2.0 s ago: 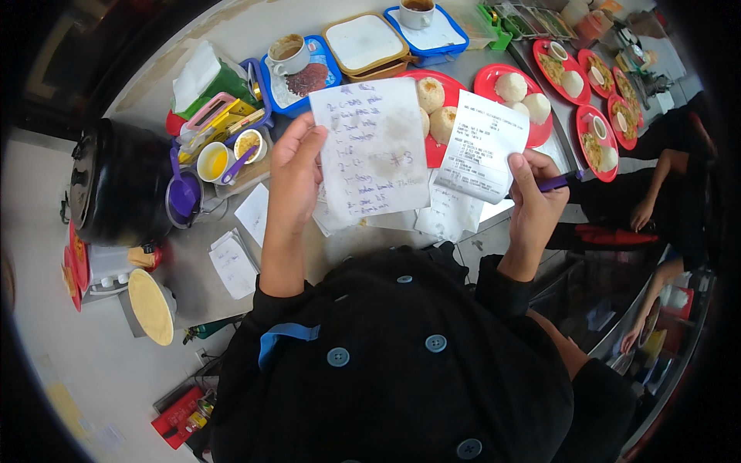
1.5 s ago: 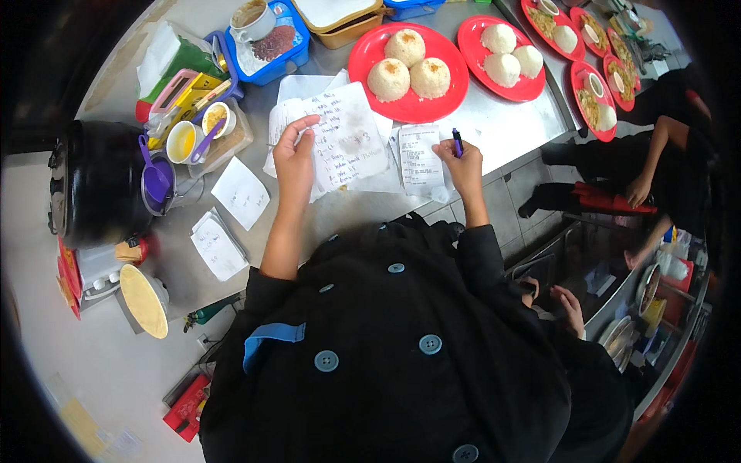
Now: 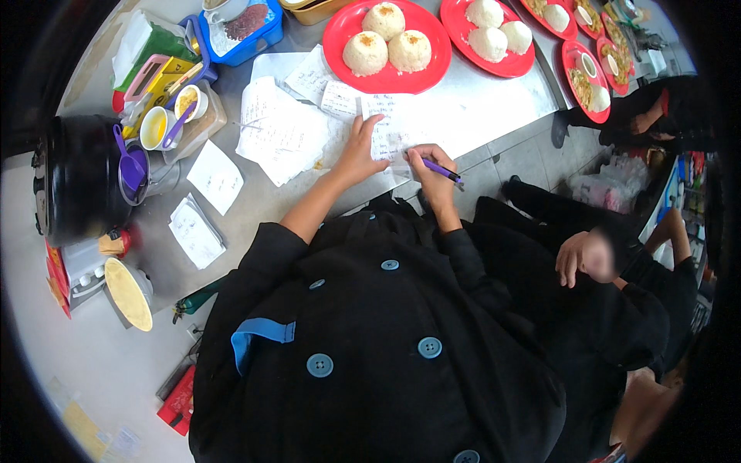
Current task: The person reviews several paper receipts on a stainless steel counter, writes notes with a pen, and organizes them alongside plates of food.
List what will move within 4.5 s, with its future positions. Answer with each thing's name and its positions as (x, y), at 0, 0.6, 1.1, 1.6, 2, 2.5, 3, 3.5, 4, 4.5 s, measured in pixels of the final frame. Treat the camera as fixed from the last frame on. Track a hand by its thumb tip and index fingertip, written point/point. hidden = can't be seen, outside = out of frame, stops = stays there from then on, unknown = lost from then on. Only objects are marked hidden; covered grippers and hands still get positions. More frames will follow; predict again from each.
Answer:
handwritten order slip: (389, 131) (389, 130) (390, 129) (390, 129) (389, 130) (389, 131) (389, 132) (375, 132) (303, 123) (309, 120)
printed receipt: hidden hidden hidden hidden hidden hidden hidden (422, 154) (401, 128) (364, 109)
purple pen: (438, 169) (435, 168) (434, 166) (435, 163) (449, 154) (445, 156) (445, 157) (471, 151) (460, 132) (462, 141)
left hand: (385, 161)/(382, 117) (387, 161)/(382, 117) (388, 161)/(382, 117) (387, 162)/(382, 117) (385, 159)/(382, 114) (384, 161)/(380, 115) (385, 159)/(381, 115) (370, 145)/(367, 118) (286, 125)/(268, 94) (329, 93)/(326, 72)
right hand: (413, 152)/(414, 152) (409, 151)/(413, 153) (412, 148)/(415, 150) (414, 148)/(418, 150) (421, 134)/(423, 144) (419, 139)/(425, 153) (422, 140)/(428, 154) (451, 127)/(444, 131) (420, 126)/(434, 115) (401, 118)/(418, 102)

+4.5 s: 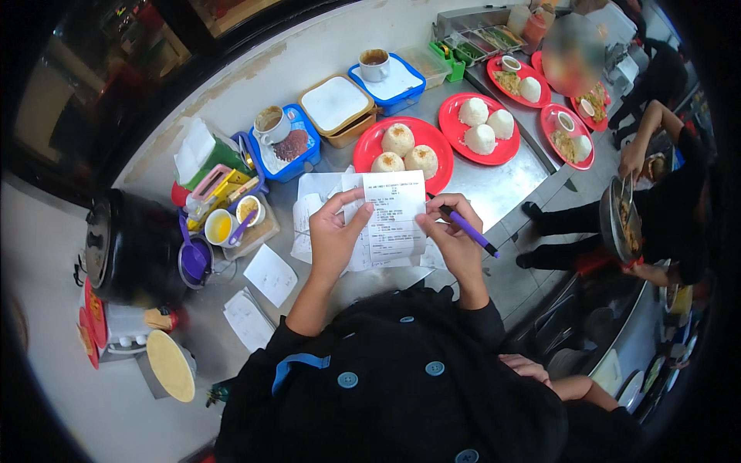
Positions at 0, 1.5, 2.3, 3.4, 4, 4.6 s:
handwritten order slip: (358, 226) (361, 202) (358, 156) (345, 189) stops
printed receipt: (395, 215) (472, 200) (458, 176) (418, 183) stops
purple pen: (464, 226) (537, 238) (531, 211) (504, 214) (496, 205) (500, 207)
left hand: (370, 206)/(366, 191) (326, 202)/(326, 169) (315, 157)/(312, 114) (308, 180)/(312, 148) stops
right hand: (420, 218)/(430, 205) (499, 211)/(517, 205) (487, 180)/(504, 172) (451, 185)/(470, 171) stops

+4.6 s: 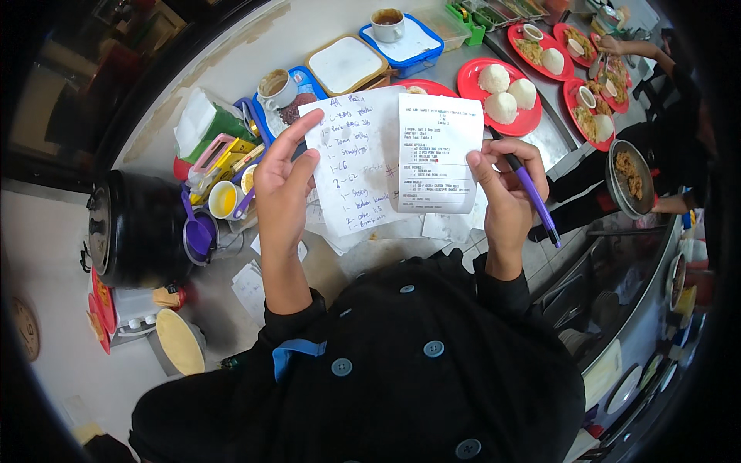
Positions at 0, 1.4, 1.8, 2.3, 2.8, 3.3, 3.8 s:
handwritten order slip: (357, 162) (326, 148) (261, 283) (241, 456) (263, 454) (315, 175) (345, 163)
printed receipt: (439, 154) (458, 140) (434, 121) (425, 136) (445, 140) (436, 143) (435, 151)
purple pen: (529, 190) (538, 179) (521, 154) (519, 170) (534, 180) (532, 174) (519, 169)
left hand: (316, 154)/(315, 115) (277, 149)/(277, 119) (242, 160)/(253, 114) outside outside (310, 109)/(317, 117) (337, 119)/(337, 113)
right hand: (474, 159)/(493, 143) (491, 144)/(508, 136) (469, 126)/(487, 117) (462, 136)/(480, 124) (480, 142)/(496, 132) (471, 142)/(492, 129) (467, 149)/(484, 137)

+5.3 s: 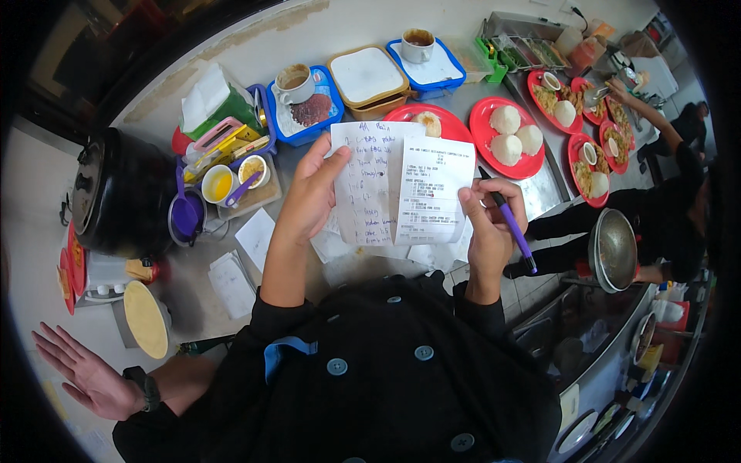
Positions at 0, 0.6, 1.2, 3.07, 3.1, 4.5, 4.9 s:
handwritten order slip: (369, 183) (368, 189) (374, 182) (359, 186) (357, 186) (350, 180) (347, 177)
printed receipt: (434, 191) (435, 191) (450, 188) (436, 184) (437, 184) (441, 179) (445, 177)
purple pen: (511, 222) (511, 224) (526, 232) (516, 220) (516, 220) (519, 217) (524, 215)
left hand: (346, 148)/(358, 134) (346, 153)/(357, 139) (341, 151)/(353, 135) (320, 150)/(338, 138) (318, 150)/(337, 138) (305, 149)/(327, 138) (301, 143)/(325, 134)
right hand: (466, 192)/(483, 183) (467, 193)/(484, 184) (479, 194)/(499, 186) (467, 189)/(486, 181) (467, 189)/(486, 181) (472, 183)/(492, 176) (477, 184)/(497, 174)

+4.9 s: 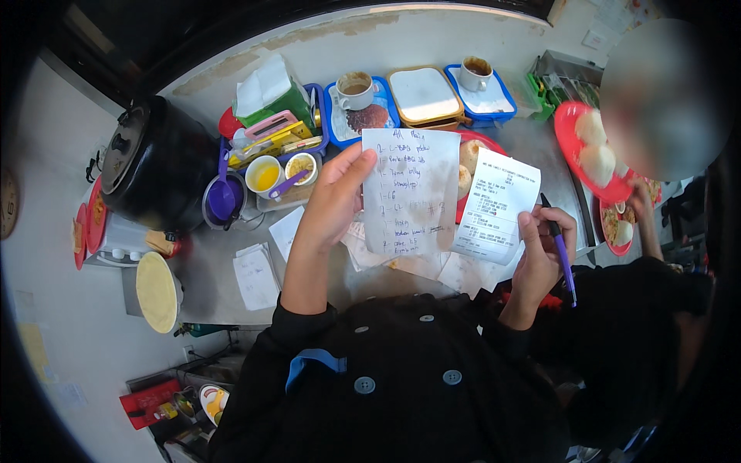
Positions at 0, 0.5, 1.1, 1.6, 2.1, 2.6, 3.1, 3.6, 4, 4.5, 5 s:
handwritten order slip: (409, 192) (405, 194) (401, 197) (401, 201) (402, 202) (396, 202) (393, 198) (387, 204) (431, 216) (469, 251) (448, 262)
printed receipt: (497, 207) (482, 206) (468, 206) (464, 206) (462, 205) (461, 207) (462, 207) (468, 194) (454, 159) hidden hidden
purple pen: (562, 252) (551, 249) (539, 243) (533, 243) (530, 241) (532, 241) (532, 242) (530, 228) (512, 228) (520, 246) (470, 271)
left hand: (371, 151)/(392, 147) (369, 152)/(390, 146) (373, 159)/(393, 151) (383, 161)/(402, 156) (385, 163)/(403, 158) (370, 164)/(389, 159) (362, 162)/(381, 156) (351, 160)/(362, 156) (410, 170)/(415, 170) (449, 226)/(455, 221) (436, 255)/(441, 241)
right hand: (524, 218)/(543, 211) (511, 214)/(530, 206) (499, 211)/(514, 203) (492, 209)/(508, 202) (488, 208)/(504, 202) (488, 210)/(505, 203) (490, 210)/(505, 203) (495, 199)/(507, 192) (478, 199)/(489, 190) (485, 239)/(496, 226) (455, 256)/(460, 254)

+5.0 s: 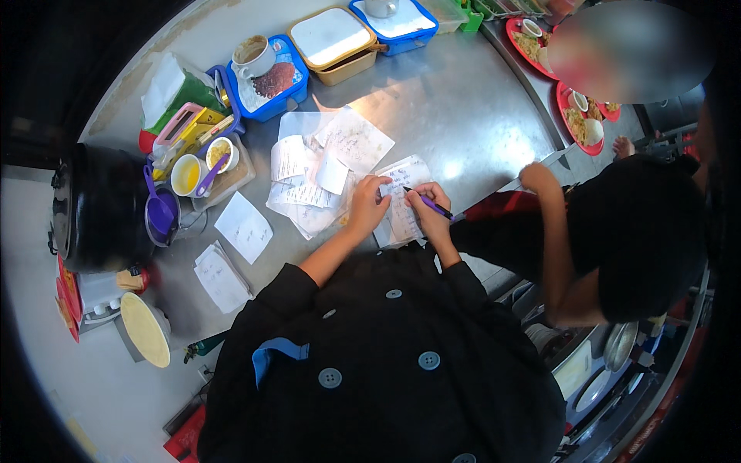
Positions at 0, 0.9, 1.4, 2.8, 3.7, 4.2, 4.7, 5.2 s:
handwritten order slip: (404, 200) (406, 196) (405, 199) (406, 198) (364, 199) (334, 192) (353, 191) (375, 194)
purple pen: (431, 204) (416, 209) (431, 218) (439, 239) (422, 228) (402, 179) (413, 195) (436, 199)
left hand: (389, 197)/(390, 180) (391, 208)/(389, 180) (393, 212)/(389, 179) (393, 215)/(392, 183) (337, 181)/(330, 158) (310, 179)/(306, 163) (324, 176)/(321, 162) (349, 173)/(344, 159)
right hand: (410, 192)/(414, 189) (401, 198)/(406, 199) (412, 205)/(417, 208) (421, 226)/(427, 226) (399, 208)/(408, 194) (358, 171)/(373, 163) (378, 175)/(373, 177) (397, 173)/(392, 176)

